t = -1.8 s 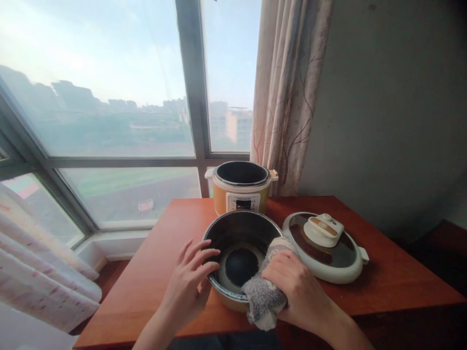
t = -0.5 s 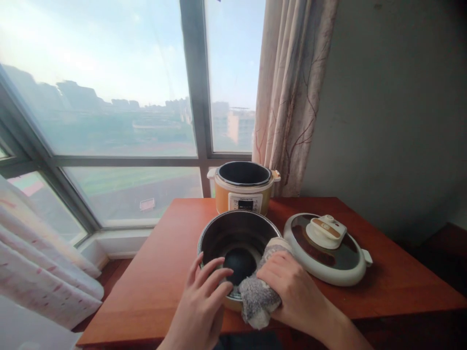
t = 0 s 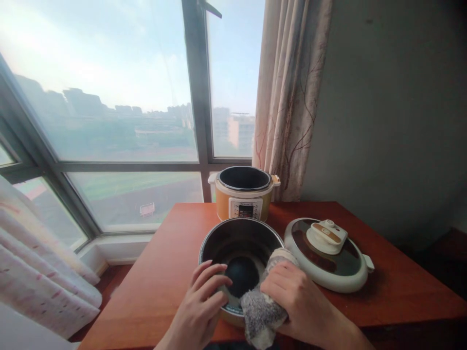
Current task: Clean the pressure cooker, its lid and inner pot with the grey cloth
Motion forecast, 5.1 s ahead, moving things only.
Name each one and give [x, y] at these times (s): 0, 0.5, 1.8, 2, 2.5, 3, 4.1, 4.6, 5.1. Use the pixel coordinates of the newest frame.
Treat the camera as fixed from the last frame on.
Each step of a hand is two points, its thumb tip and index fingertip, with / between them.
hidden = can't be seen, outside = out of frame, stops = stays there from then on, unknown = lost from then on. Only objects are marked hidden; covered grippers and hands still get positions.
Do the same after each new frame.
grey patterned cloth: [266, 303] [268, 299] [268, 293] [265, 296] [264, 301] [270, 289] [268, 279] [250, 254] [233, 235]
left hand: [218, 299]/[226, 307] [202, 273]/[212, 279] [197, 269]/[208, 273] [200, 287]/[219, 272] [218, 295]/[230, 299] [196, 269]/[205, 276] [233, 283]/[254, 276] [250, 262]/[252, 239] [221, 228]/[221, 223]
right hand: [263, 314]/[265, 303] [269, 306]/[267, 298] [272, 300]/[269, 291] [264, 303]/[265, 295] [265, 311]/[267, 303] [274, 301]/[267, 291] [278, 281]/[268, 269] [269, 222]/[252, 230] [293, 230]/[289, 223]

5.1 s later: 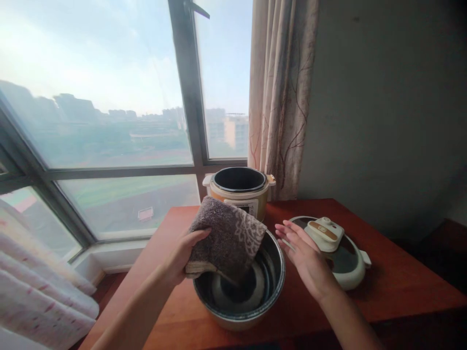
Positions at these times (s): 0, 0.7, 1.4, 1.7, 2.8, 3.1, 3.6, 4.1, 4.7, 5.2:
grey patterned cloth: [227, 239] [268, 266] [252, 254] [270, 267] [267, 256] [266, 294] [264, 269] [271, 258] [258, 283] [253, 252]
tan inner pot with black lining: [239, 278] [239, 272] [239, 273] [240, 270] [239, 272] [242, 279] [241, 275] [241, 271] stops
left hand: [214, 232]/[215, 226] [273, 283]/[273, 283] [260, 244]/[262, 244] [253, 287]/[263, 287] [262, 278]/[269, 270] [241, 305]/[250, 309] [270, 282]/[274, 277] [261, 286]/[274, 276] [238, 295]/[248, 301] [261, 243]/[262, 235]
right hand: [288, 230]/[284, 223] [282, 256]/[274, 248] [281, 255]/[271, 246] [285, 259]/[277, 249] [280, 255]/[275, 245] [278, 242]/[273, 235] [284, 261]/[283, 251] [280, 266]/[283, 251] [279, 244]/[277, 235] [279, 264]/[285, 249]

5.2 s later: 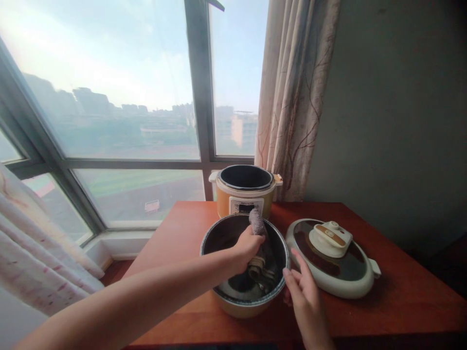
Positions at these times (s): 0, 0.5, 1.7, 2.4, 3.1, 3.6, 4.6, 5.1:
grey patterned cloth: [256, 251] [270, 282] [268, 248] [264, 282] [268, 255] [267, 255] [266, 253] [271, 281]
left hand: [265, 242]/[266, 234] [242, 284]/[261, 293] [264, 266]/[278, 251] [248, 296]/[254, 300] [277, 258]/[280, 252] unknown
right hand: [283, 265]/[290, 250] [291, 263]/[292, 245] [279, 275]/[288, 258] [291, 252]/[288, 241] [288, 247]/[282, 237] [279, 233]/[276, 223] [279, 284]/[289, 267] [292, 266]/[293, 251]

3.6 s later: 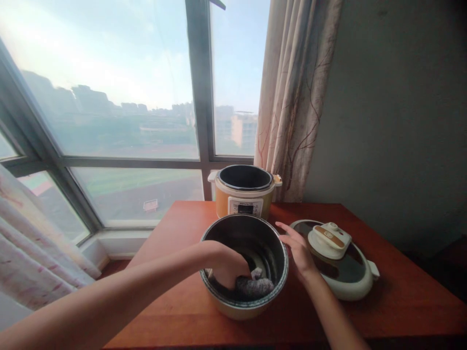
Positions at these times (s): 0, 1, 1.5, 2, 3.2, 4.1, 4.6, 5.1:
grey patterned cloth: [266, 256] [264, 254] [269, 283] [260, 285] hidden [267, 254] [270, 260] [273, 266]
tan inner pot with black lining: [244, 266] [244, 265] [249, 268] [242, 269] [244, 274] [243, 270] [254, 267] [254, 268]
right hand: [279, 234]/[275, 224] [278, 286]/[287, 269] [291, 268]/[292, 252] [280, 239]/[280, 229] [277, 229]/[273, 227] [285, 267]/[284, 254] [289, 236]/[284, 231] [294, 274]/[297, 258]

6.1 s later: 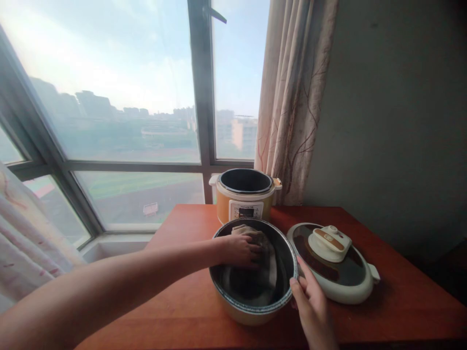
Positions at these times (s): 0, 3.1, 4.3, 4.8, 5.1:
grey patterned cloth: [257, 258] [268, 272] [314, 258] [345, 267] [334, 271]
tan inner pot with black lining: [253, 270] [248, 275] [245, 274] [248, 275] [232, 273]
left hand: [251, 266]/[256, 270] [272, 272]/[275, 267] [334, 331]/[335, 296] [289, 313]/[284, 317] [276, 305]/[274, 312]
right hand: [291, 275]/[296, 257] [290, 271]/[292, 254] [341, 259]/[317, 248] [367, 274]/[360, 257] [352, 277]/[347, 262]

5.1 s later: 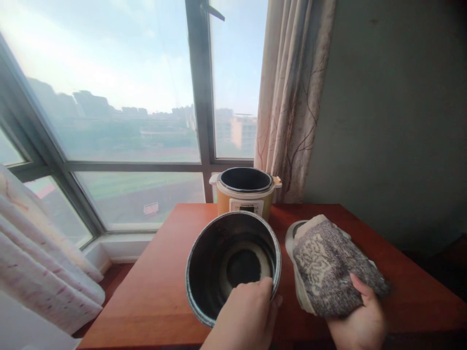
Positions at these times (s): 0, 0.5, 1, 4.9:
grey patterned cloth: [333, 267] [317, 272] [314, 273] [219, 206]
tan inner pot with black lining: [233, 270] [224, 264] [227, 263] hidden
left hand: [277, 301]/[274, 307] [242, 292]/[247, 278] [233, 299]/[234, 288] unknown
right hand: [350, 272]/[346, 258] [331, 274]/[325, 254] [328, 274]/[322, 254] [198, 208]/[203, 211]

